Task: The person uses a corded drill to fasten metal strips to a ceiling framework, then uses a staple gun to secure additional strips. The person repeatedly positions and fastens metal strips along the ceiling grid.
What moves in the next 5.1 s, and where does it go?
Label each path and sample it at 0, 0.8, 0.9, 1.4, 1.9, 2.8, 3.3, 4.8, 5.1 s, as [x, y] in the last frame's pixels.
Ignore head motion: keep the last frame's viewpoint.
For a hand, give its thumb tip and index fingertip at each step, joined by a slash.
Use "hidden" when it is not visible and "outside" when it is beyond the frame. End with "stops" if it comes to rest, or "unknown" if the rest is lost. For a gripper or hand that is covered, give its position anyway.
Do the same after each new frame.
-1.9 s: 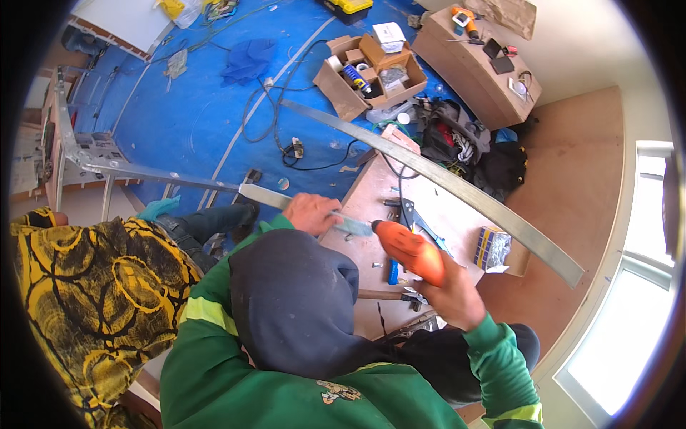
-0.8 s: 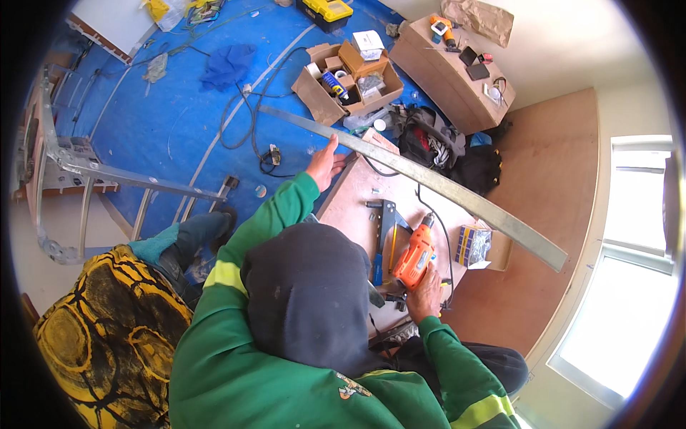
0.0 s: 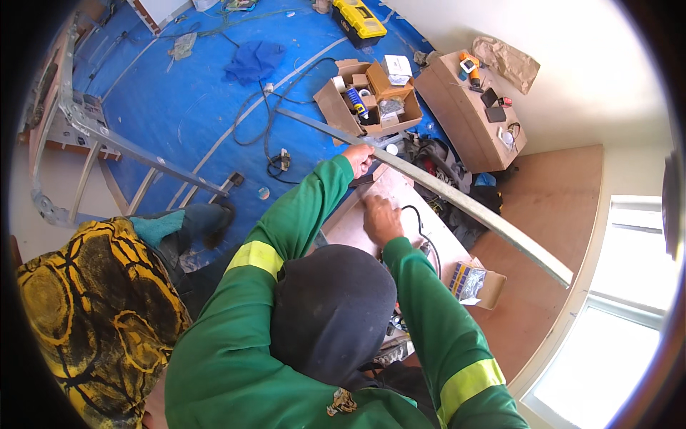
extension cord with socket block: [282, 161] [307, 162] [304, 169] [316, 182] [318, 203] [378, 225] [370, 225] stops
left hand: [374, 149]/[373, 150] [311, 203]/[301, 195] [306, 194]/[304, 195] [315, 211]/[321, 196] [268, 195]/[290, 199] [381, 215]/[380, 205] [363, 207]/[362, 198] [349, 209]/[348, 202] [350, 215]/[349, 207]
right hand: [369, 215]/[368, 206] [440, 363]/[439, 355] [461, 382]/[460, 371] [355, 176]/[374, 183] [376, 189]/[360, 193] [404, 247]/[411, 244] [372, 242]/[387, 222] [365, 244]/[382, 231] [364, 246]/[380, 233]

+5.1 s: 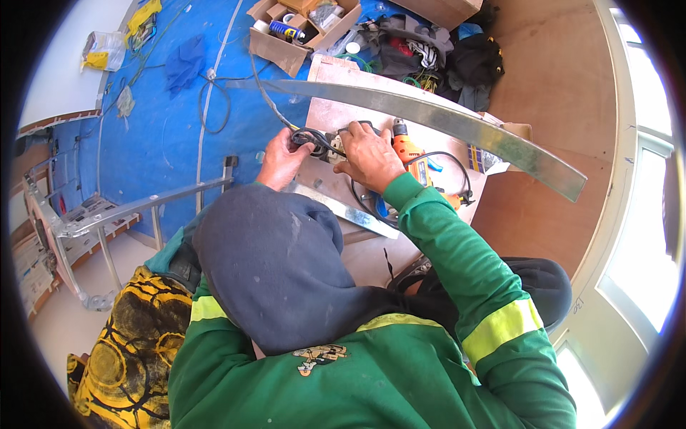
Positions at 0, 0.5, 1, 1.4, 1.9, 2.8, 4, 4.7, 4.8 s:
orange corded drill: [411, 158] [411, 158] [411, 158] [408, 163] [467, 178] [444, 210] [397, 258] [381, 239] [378, 239]
short metal channel strip: [343, 209] [343, 209] [343, 209] [343, 209] [333, 208] [273, 195] [293, 218] [282, 195] [281, 194]
extension cord with socket block: [329, 148] [321, 144] [281, 120] [293, 125] [295, 124] [301, 122] stops
left hand: [312, 145]/[308, 137] [306, 138]/[303, 125] [263, 114]/[267, 114] [272, 110]/[282, 112] [311, 200]/[311, 173] [268, 202]/[263, 180] [300, 209]/[292, 200] [298, 186]/[294, 183] [297, 185]/[294, 182]
right hand: [339, 169]/[350, 145] [331, 170]/[340, 139] [415, 195]/[417, 152] [416, 205]/[433, 160] [499, 207]/[491, 165] [484, 245]/[470, 209] [430, 272]/[418, 235] [417, 255]/[412, 228] [417, 255]/[411, 227]

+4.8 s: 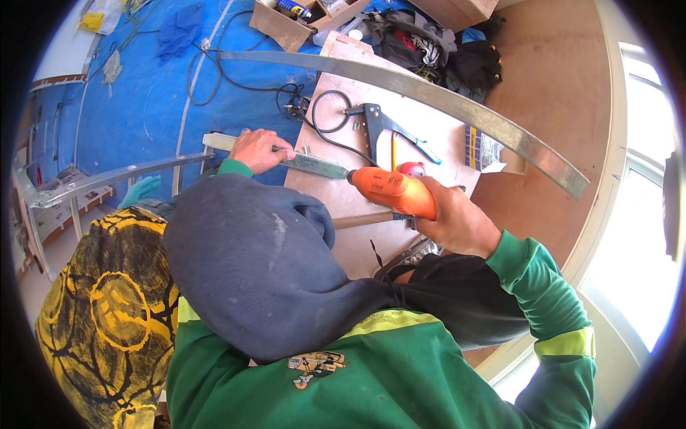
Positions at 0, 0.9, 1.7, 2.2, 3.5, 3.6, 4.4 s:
orange corded drill: [393, 191] [387, 206] [370, 229] [375, 230] [382, 224] [382, 225] [384, 213]
left hand: [292, 154]/[287, 153] [293, 156]/[289, 152] [294, 164]/[289, 159] stops
right hand: [426, 219]/[419, 192] [417, 234]/[410, 197] [408, 258]/[402, 224] [414, 265]/[406, 227] [424, 253]/[415, 219] [425, 254]/[415, 220] [422, 249]/[414, 207]

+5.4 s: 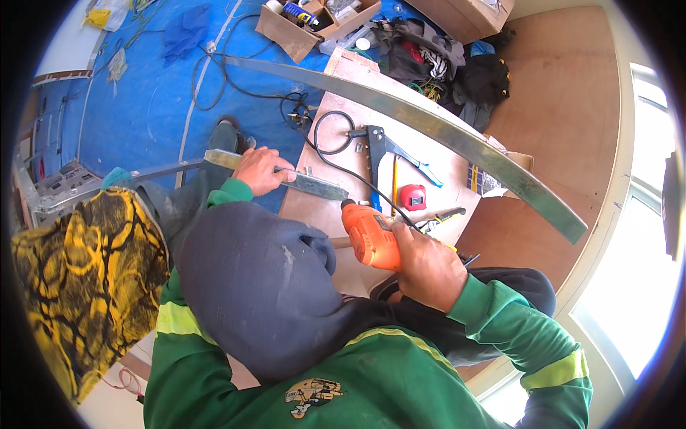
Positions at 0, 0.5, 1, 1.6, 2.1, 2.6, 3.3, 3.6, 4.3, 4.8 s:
orange corded drill: [372, 236] [395, 202] [387, 224] [374, 245] [374, 246] [372, 242] [369, 242] [377, 220] [386, 217] [379, 226]
short metal channel strip: [277, 174] [298, 169] [286, 166] [289, 170] [296, 154] [300, 153] [298, 152] [291, 153] [295, 152] [298, 151]
left hand: [293, 176]/[289, 171] [295, 172]/[289, 163] [299, 171]/[294, 160] [304, 173]/[300, 165] [312, 165]/[306, 153] [314, 164]/[307, 153] [312, 166]/[304, 157] [306, 164]/[300, 158] [309, 161]/[302, 157] [312, 160]/[305, 156]
right hand: [404, 266]/[402, 238] [416, 236]/[413, 218] [408, 247]/[405, 223] [400, 274]/[397, 246] [402, 276]/[398, 249] [399, 270]/[397, 242] [402, 248]/[388, 224] [414, 242]/[411, 226] [404, 271]/[391, 250] [400, 264]/[408, 232]

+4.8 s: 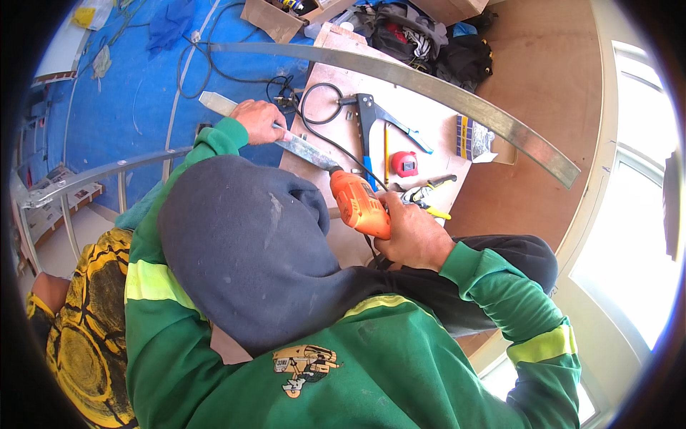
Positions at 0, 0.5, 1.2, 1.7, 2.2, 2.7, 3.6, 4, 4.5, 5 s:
orange corded drill: [360, 204] [399, 213] [434, 216] [392, 219] [390, 210] [389, 211] [392, 213] [395, 212] [386, 213] [385, 211]
short metal channel strip: [270, 130] [262, 123] [275, 139] [280, 137] [282, 141] [286, 146] [289, 141] stops
left hand: [286, 138]/[278, 133] [275, 123]/[264, 120] [275, 132]/[266, 122] [281, 133]/[273, 125] [282, 136]/[264, 130] [281, 163]/[278, 143] [304, 142]/[288, 134] [307, 142]/[290, 133] [309, 142]/[288, 135] [303, 142]/[288, 136]
right hand: [382, 239]/[387, 206] [419, 263]/[420, 222] [458, 260]/[450, 225] [415, 251]/[413, 222] [413, 245]/[409, 214] [413, 245]/[410, 215] [413, 247]/[411, 214] [414, 250]/[414, 212] [404, 246]/[411, 214] [413, 244]/[413, 216]

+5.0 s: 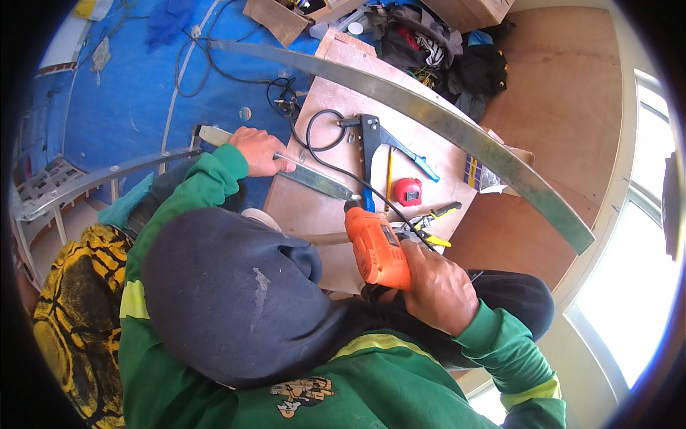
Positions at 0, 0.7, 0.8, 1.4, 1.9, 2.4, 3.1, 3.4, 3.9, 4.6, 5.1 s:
orange corded drill: [376, 247] [375, 245] [370, 246] [365, 243] [370, 246] [366, 247] [358, 241] [354, 241] [356, 242] [368, 242] [370, 241]
right hand: [408, 286]/[408, 253] [394, 288]/[405, 255] [388, 289]/[403, 255] [400, 278]/[403, 255] [405, 278]/[410, 261] [397, 282]/[404, 269] [395, 274]/[399, 261] [379, 279]/[395, 261] [382, 279]/[397, 263] [392, 282]/[406, 258] [398, 279]/[408, 257]

